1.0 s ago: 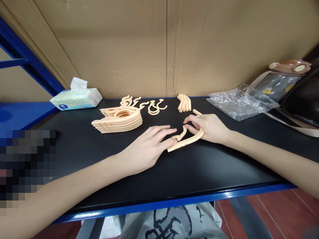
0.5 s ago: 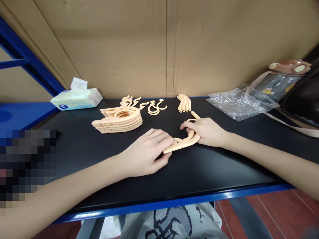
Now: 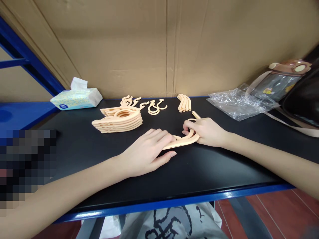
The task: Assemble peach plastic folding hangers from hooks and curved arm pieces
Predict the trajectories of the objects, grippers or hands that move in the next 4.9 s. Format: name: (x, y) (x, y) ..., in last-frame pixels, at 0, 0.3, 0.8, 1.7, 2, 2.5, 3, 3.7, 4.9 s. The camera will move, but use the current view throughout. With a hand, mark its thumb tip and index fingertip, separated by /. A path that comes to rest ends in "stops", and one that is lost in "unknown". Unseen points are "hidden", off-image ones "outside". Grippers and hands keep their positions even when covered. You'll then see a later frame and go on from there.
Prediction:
peach folding hanger body with hook: (192, 139) (192, 139) (192, 140) (190, 137) (190, 137) (189, 135) (190, 136) (190, 140) (186, 136)
peach curved hanger arm piece: (188, 137) (188, 137) (174, 143) hidden hidden hidden hidden (150, 157) hidden
left hand: (174, 153)/(173, 147) (174, 153)/(174, 147) (174, 153)/(175, 146) (167, 141)/(171, 139) (166, 138)/(170, 138) (165, 137)/(169, 137) (165, 137)/(168, 136) (166, 137)/(170, 134) (164, 141)/(163, 136)
right hand: (186, 133)/(188, 132) (185, 132)/(192, 135) (184, 133)/(194, 136) (184, 136)/(190, 138) (183, 137)/(189, 137) (181, 132)/(190, 129) (183, 132)/(188, 132) (186, 140)/(179, 135) (181, 142)/(176, 131)

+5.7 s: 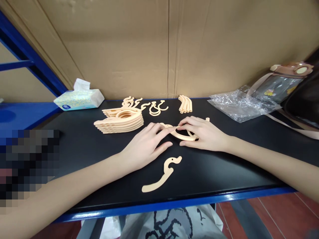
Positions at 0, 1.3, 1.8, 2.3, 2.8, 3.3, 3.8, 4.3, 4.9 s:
peach folding hanger body with hook: (185, 137) (171, 139) (168, 138) (167, 141) (162, 147) (159, 144) (168, 138) (170, 140) (170, 141)
peach curved hanger arm piece: (164, 177) (166, 170) (169, 168) (186, 150) (183, 125) (184, 130) stops
left hand: (171, 144)/(177, 131) (167, 139)/(164, 130) (165, 138)/(164, 129) (162, 135)/(162, 132) (160, 135)/(159, 138) (155, 135)/(162, 141) (170, 143)/(170, 141) (174, 151)/(176, 148) (174, 149)/(174, 145)
right hand: (181, 145)/(177, 131) (183, 149)/(176, 148) (183, 160)/(172, 152) (182, 146)/(186, 137) (193, 129)/(185, 129) (192, 130)/(180, 130) (185, 132)/(180, 129) stops

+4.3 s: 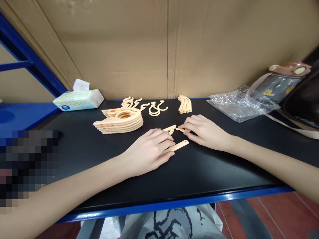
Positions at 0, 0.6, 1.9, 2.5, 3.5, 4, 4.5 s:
peach folding hanger body with hook: (170, 141) (169, 141) (168, 142) (168, 137) (168, 134) stops
peach curved hanger arm piece: (182, 131) (182, 131) (181, 135) hidden (190, 130) stops
left hand: (173, 152)/(176, 148) (173, 149)/(174, 146) (172, 153)/(173, 148) (173, 146)/(167, 144) (171, 141)/(166, 142) stops
right hand: (185, 132)/(180, 130) (185, 133)/(179, 130) (184, 134)/(183, 135) (184, 133)/(187, 133) (183, 137)/(186, 135) (183, 136)/(182, 135) (182, 137)/(181, 136)

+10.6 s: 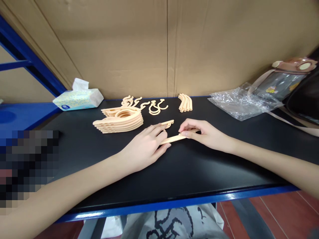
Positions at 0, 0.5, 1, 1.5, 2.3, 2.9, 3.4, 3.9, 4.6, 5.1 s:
peach curved hanger arm piece: (193, 131) (195, 131) (192, 127) (188, 124) (187, 127) (188, 128) (190, 129) (190, 131) (190, 132) (191, 134)
right hand: (182, 134)/(182, 134) (182, 137)/(185, 135) (183, 135)/(186, 139) (189, 126)/(181, 125) (185, 129)/(183, 129) (185, 130)/(189, 134) (185, 133)/(186, 136) (183, 135)/(186, 137) (184, 136)/(186, 138) (185, 137)/(187, 138)

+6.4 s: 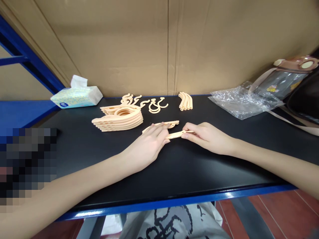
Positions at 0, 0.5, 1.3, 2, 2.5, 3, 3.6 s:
peach folding hanger body with hook: (168, 132) (168, 132) (168, 132) (169, 135) (169, 135) (167, 139) (163, 141)
peach curved hanger arm piece: (190, 131) (190, 133) (189, 135) (194, 139) (189, 131) (183, 134) (180, 138)
left hand: (168, 140)/(171, 135) (169, 141)/(171, 135) (169, 140)/(171, 135) (172, 144)/(172, 144) (172, 145)/(171, 144) (175, 152)/(174, 137) (178, 159)/(170, 127)
right hand: (182, 135)/(186, 138) (183, 137)/(187, 139) (184, 137)/(189, 138) (188, 145)/(182, 139) (188, 129)/(185, 127) (192, 133)/(179, 138) (184, 155)/(180, 146)

